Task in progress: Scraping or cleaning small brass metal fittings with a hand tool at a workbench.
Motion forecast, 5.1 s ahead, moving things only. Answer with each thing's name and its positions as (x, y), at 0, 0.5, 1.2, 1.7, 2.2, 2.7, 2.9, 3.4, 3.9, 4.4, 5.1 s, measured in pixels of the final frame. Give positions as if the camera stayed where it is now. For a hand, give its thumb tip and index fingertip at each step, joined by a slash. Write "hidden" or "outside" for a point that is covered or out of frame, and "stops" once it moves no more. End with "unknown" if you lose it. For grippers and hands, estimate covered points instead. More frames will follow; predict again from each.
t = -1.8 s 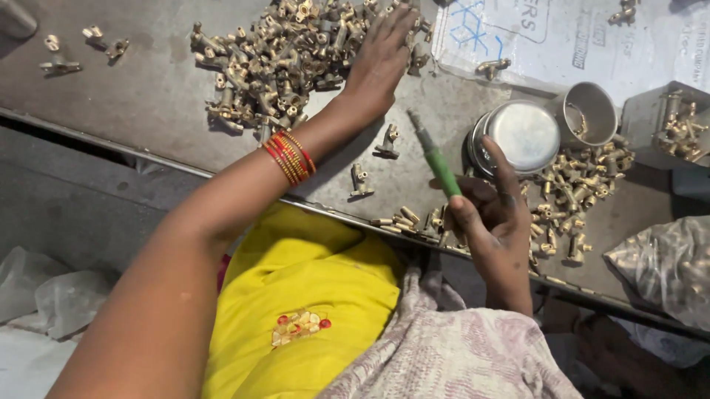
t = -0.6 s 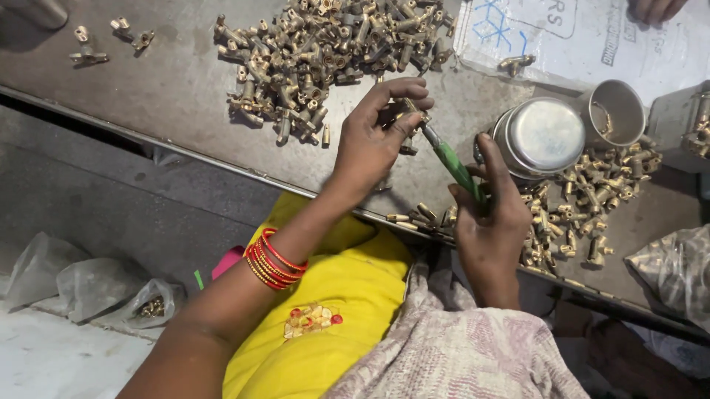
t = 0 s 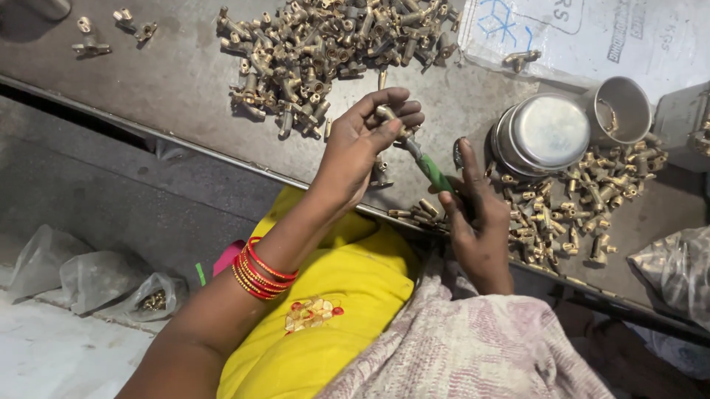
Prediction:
green-handled hand tool: (433, 173) (441, 184) (397, 225) (406, 240) (395, 238) (408, 170) (416, 174) (412, 172) (429, 166) (428, 176) (429, 176)
brass valve fitting: (392, 119) (355, 189) (409, 162) (402, 149) (395, 136) (388, 123) (376, 93) (392, 109) (403, 107) (374, 59) (398, 121)
left hand: (400, 120)/(406, 91) (363, 182)/(382, 162) (437, 159)/(442, 163) (449, 170)/(447, 178) (450, 173)/(444, 182) (422, 115)/(412, 118) (390, 90)/(393, 95) (378, 71)/(401, 74) (396, 89)/(411, 67) (374, 66)/(380, 31) (396, 115)/(404, 94)
right hand: (443, 192)/(465, 142) (457, 199)/(476, 152) (428, 184)/(497, 107) (413, 170)/(490, 112) (436, 144)/(442, 113) (418, 187)/(435, 144) (420, 194)/(446, 143) (415, 195)/(450, 140) (438, 186)/(465, 135) (454, 194)/(435, 183) (438, 197)/(457, 145)

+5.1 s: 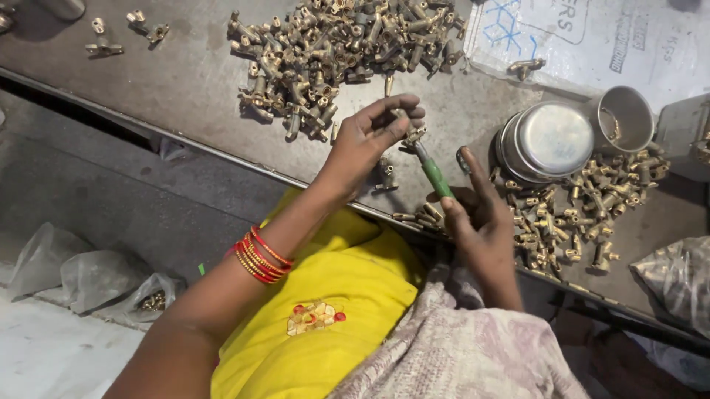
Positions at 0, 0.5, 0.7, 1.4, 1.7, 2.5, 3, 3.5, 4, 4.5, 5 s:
green-handled hand tool: (438, 182) (512, 157) (488, 166) (466, 169) (451, 170) (469, 189) (450, 176) (430, 172) (398, 184) (404, 238) (395, 238)
brass valve fitting: (408, 126) (580, 21) hidden hidden hidden hidden hidden hidden hidden hidden hidden
brass valve fitting: hidden hidden hidden (411, 110) (406, 117) (387, 109) (374, 103) (383, 136) (392, 129) (417, 168) (412, 169)
left hand: (407, 121)/(415, 100) (424, 55)/(426, 41) (418, 62)/(425, 50) (411, 97)/(412, 84) (402, 110)/(412, 96) (419, 135)/(449, 127) (390, 103)/(396, 70) (390, 129)/(400, 112) (420, 119)/(428, 115) (449, 165)/(449, 170) (442, 167)/(442, 171)
right hand: (446, 203)/(466, 152) (517, 173)/(558, 134) (495, 187)/(529, 145) (473, 191)/(504, 148) (459, 190)/(486, 144) (493, 188)/(467, 153) (458, 201)/(492, 149) (436, 194)/(470, 143) (430, 189)/(471, 108) (420, 149)/(489, 103) (414, 151)/(449, 106)

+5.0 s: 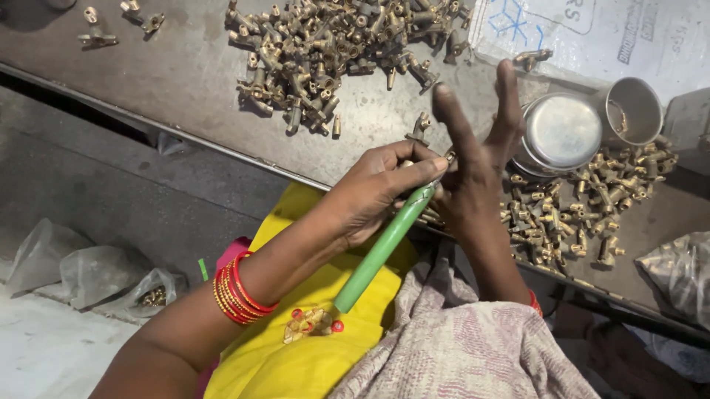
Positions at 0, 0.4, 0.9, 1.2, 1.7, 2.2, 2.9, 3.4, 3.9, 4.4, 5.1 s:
green-handled hand tool: (390, 237) (392, 205) (418, 179) (402, 188) (431, 183) (435, 186) (436, 166) (552, 134) (473, 175) (452, 163) (456, 173)
brass valve fitting: (406, 167) (390, 141) (377, 88) (366, 100) (405, 109) (408, 102) (406, 99) (563, 21) (671, 0) stops
brass valve fitting: (423, 73) (423, 73) (423, 73) (423, 73) (423, 73) (423, 73) (423, 73) (423, 73) (432, 85) (417, 100) (379, 116)
left hand: (438, 164)/(439, 167) (423, 140)/(426, 141) (380, 89)/(391, 94) (357, 58)/(380, 64) (398, 91)/(412, 68) (404, 101)/(418, 71) (408, 98)/(420, 74) (392, 82)/(399, 59) (425, 77)/(426, 77) (410, 106)/(434, 66) (386, 126)/(390, 91)
right hand: (411, 147)/(445, 100) (425, 152)/(459, 87) (421, 194)/(456, 140) (412, 206)/(441, 150) (445, 189)/(460, 133) (453, 184)/(443, 153) (442, 177)/(470, 121) (547, 141)/(580, 93) (477, 186)/(510, 144) (455, 178)/(488, 129) (466, 184)/(491, 139)

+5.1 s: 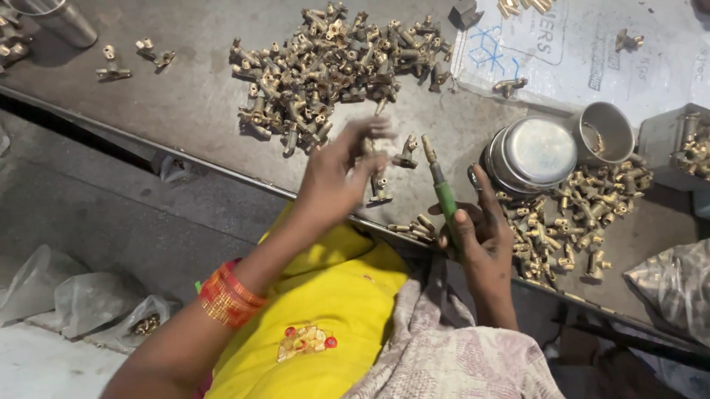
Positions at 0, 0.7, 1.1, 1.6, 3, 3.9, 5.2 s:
green-handled hand tool: (446, 199) (410, 206) (400, 254) (396, 248) (401, 192) (419, 193) (457, 170)
brass valve fitting: (372, 153) (395, 160) (415, 189) hidden (381, 129) (390, 125) (508, 44)
left hand: (379, 156)/(382, 125) (418, 153)/(427, 148) (442, 186)/(441, 195) (439, 179)/(442, 185) (367, 90)/(389, 98) (383, 118)/(392, 86) (386, 141)/(386, 114)
right hand: (455, 210)/(478, 168) (426, 217)/(454, 150) (413, 190)/(481, 120) (422, 180)/(474, 118) (408, 218)/(436, 165) (443, 209)/(428, 189) (466, 190)/(504, 148)

